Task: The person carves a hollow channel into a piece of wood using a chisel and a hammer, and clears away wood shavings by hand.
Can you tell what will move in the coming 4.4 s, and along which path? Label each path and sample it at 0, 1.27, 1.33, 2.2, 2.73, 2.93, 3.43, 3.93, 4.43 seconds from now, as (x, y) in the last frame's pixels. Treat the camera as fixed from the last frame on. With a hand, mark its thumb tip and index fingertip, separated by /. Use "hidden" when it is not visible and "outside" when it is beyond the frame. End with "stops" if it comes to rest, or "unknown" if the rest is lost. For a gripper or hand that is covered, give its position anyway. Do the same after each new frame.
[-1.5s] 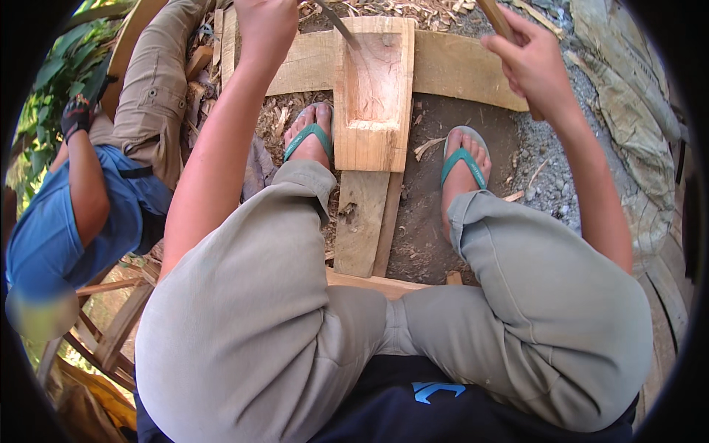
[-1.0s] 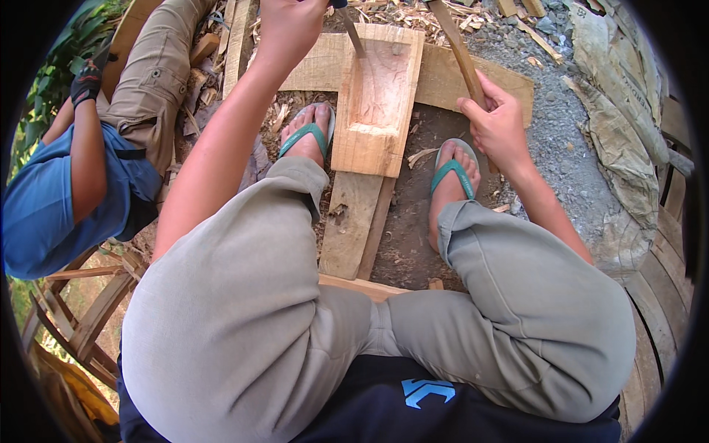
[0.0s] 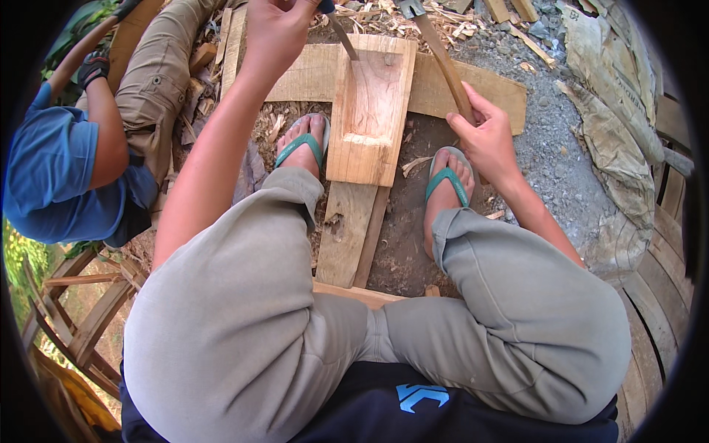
blue-handled chisel: (330, 13) (345, 12) (344, 13) (344, 10) (342, 10) (341, 15) stops
wooden-handled claw hammer: (441, 58) (468, 7) (477, 7) (482, 10) (485, 13) (451, 5) (480, 14) (469, 14) (485, 22)
right hand: (451, 115)/(454, 84) (475, 27)/outside (482, 21)/outside (486, 20)/outside (479, 17)/(468, 3) (474, 20)/(463, 5) (485, 22)/(472, 4) (472, 28)/outside (482, 25)/(467, 4)

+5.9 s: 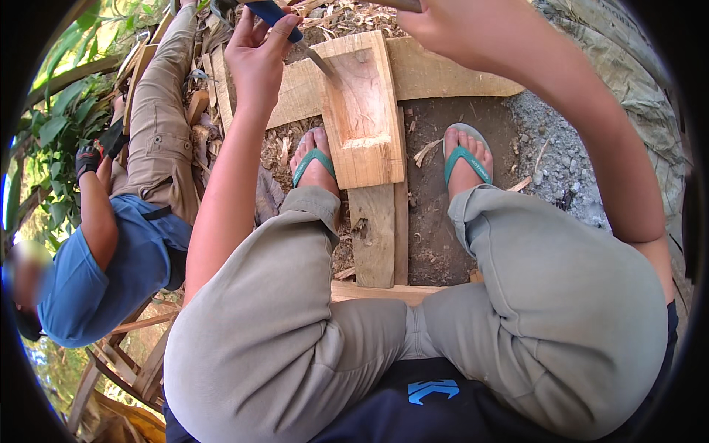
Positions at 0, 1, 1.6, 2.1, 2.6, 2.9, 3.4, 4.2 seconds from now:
wooden-handled claw hammer: (382, 2) (336, 3) outside (376, 4) (345, 6) (389, 8) (422, 13) outside
right hand: (389, 11)/outside (414, 24)/(401, 3) (414, 17)/outside (417, 18)/(403, 1) (418, 26)/(407, 12) (413, 22)/(411, 12) (418, 32)/(427, 18) (429, 8)/outside

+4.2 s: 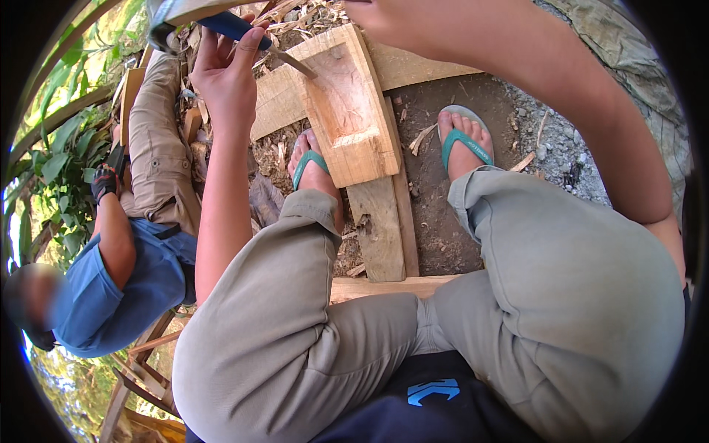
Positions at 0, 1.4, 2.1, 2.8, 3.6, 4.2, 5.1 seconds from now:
blue-handled chisel: (263, 42) (197, 68) (194, 71) (209, 60) (189, 80) (165, 98) (177, 87)
wooden-handled claw hammer: (227, 3) outside (426, 20) (344, 37) stops
wooden block with carved hollow: (346, 104) (346, 104) (346, 104) (364, 98) (359, 83) (377, 117) outside
left hand: (257, 30)/(233, 11) (170, 58)/(153, 61) (165, 62)/(147, 67) (179, 54)/(158, 59) (166, 67)/(149, 76) (141, 91)/(130, 103) (152, 79)/(139, 90)
right hand: outside (420, 42)/(414, 11) (448, 92)/(429, 65) (381, 168)/(408, 141) (442, 112)/(434, 62) (515, 107)/(444, 31) unknown

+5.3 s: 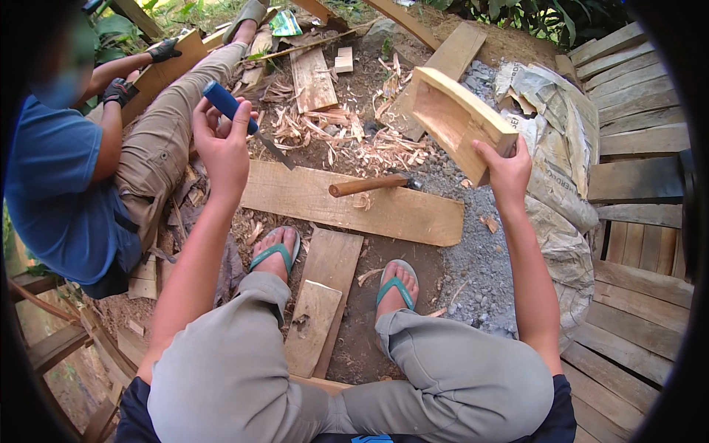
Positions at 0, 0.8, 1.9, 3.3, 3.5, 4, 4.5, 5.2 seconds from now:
blue-handled chisel: (250, 126) (259, 133) (251, 125) (256, 128) (271, 132) (262, 135) (275, 137) (271, 141)
wooden block with carved hollow: (460, 122) (437, 117) (393, 225) (361, 231) stops
left hand: (246, 103)/(224, 93) (257, 112)/(234, 98) (243, 106)/(219, 95) (251, 100)/(228, 87) (260, 99)/(241, 85) (256, 100)/(237, 86) (264, 103)/(245, 87) (258, 102)/(239, 89)
right hand: (477, 143)/(497, 135) (446, 151)/(439, 130) (480, 239)/(455, 205) (401, 221)/(400, 212) (396, 231)/(396, 229) (391, 234)/(392, 233) (396, 234)/(396, 232) (426, 178)/(425, 169)

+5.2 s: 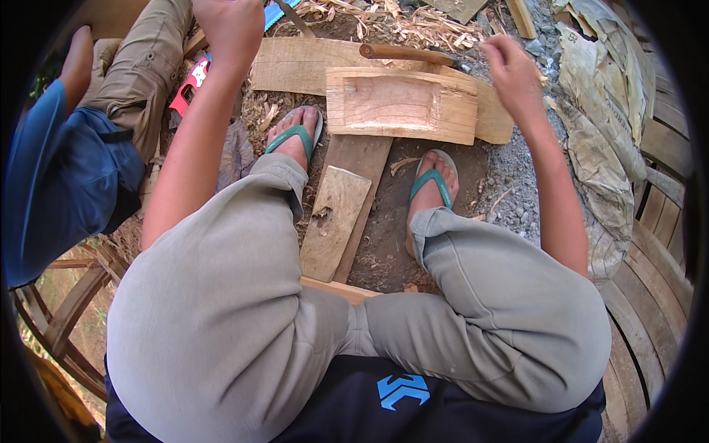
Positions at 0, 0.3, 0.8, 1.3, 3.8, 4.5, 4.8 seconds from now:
blue-handled chisel: (280, 3) (284, 1) outside outside outside outside outside
right hand: (481, 57)/(479, 48) (441, 99)/(437, 94) (424, 113)/(423, 114) (427, 117)/(426, 117) (422, 122)/(422, 125) (502, 79)/(500, 50) (432, 117)/(430, 119)

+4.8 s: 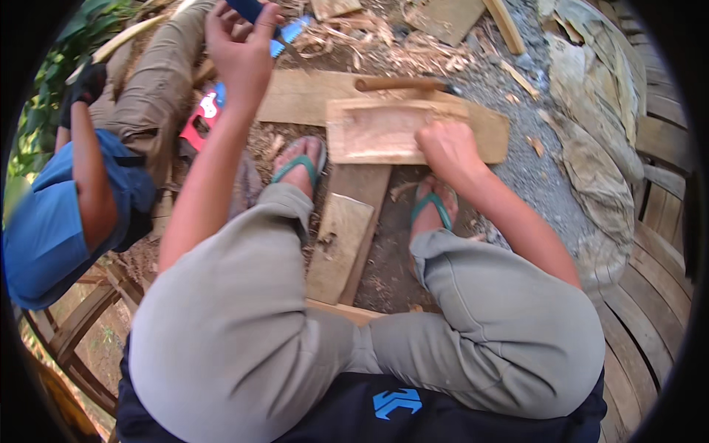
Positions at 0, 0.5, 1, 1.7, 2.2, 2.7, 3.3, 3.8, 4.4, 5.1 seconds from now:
blue-handled chisel: (273, 29) (297, 46) (300, 49) (295, 29) (291, 34) (320, 40) (320, 36) (331, 36) (374, 56) (333, 33)
wooden-handled claw hammer: (405, 84) (405, 84) (405, 84) (405, 84) (460, 68) (510, 111) (493, 103) (493, 114) (470, 90) (479, 105)
left hand: (271, 9)/outside outside outside (301, 10)/outside (299, 16)/outside (329, 25)/outside (329, 19)/outside (338, 19)/outside (381, 38)/outside (334, 16)/outside
right hand: (432, 143)/(430, 145) (426, 142)/(430, 142) (445, 152)/(437, 98) (421, 137)/(431, 77) (454, 63)/(462, 57) (541, 141)/(546, 130) (508, 128)/(515, 123) (467, 147)/(483, 134) (448, 130)/(464, 118) (487, 130)/(488, 136)

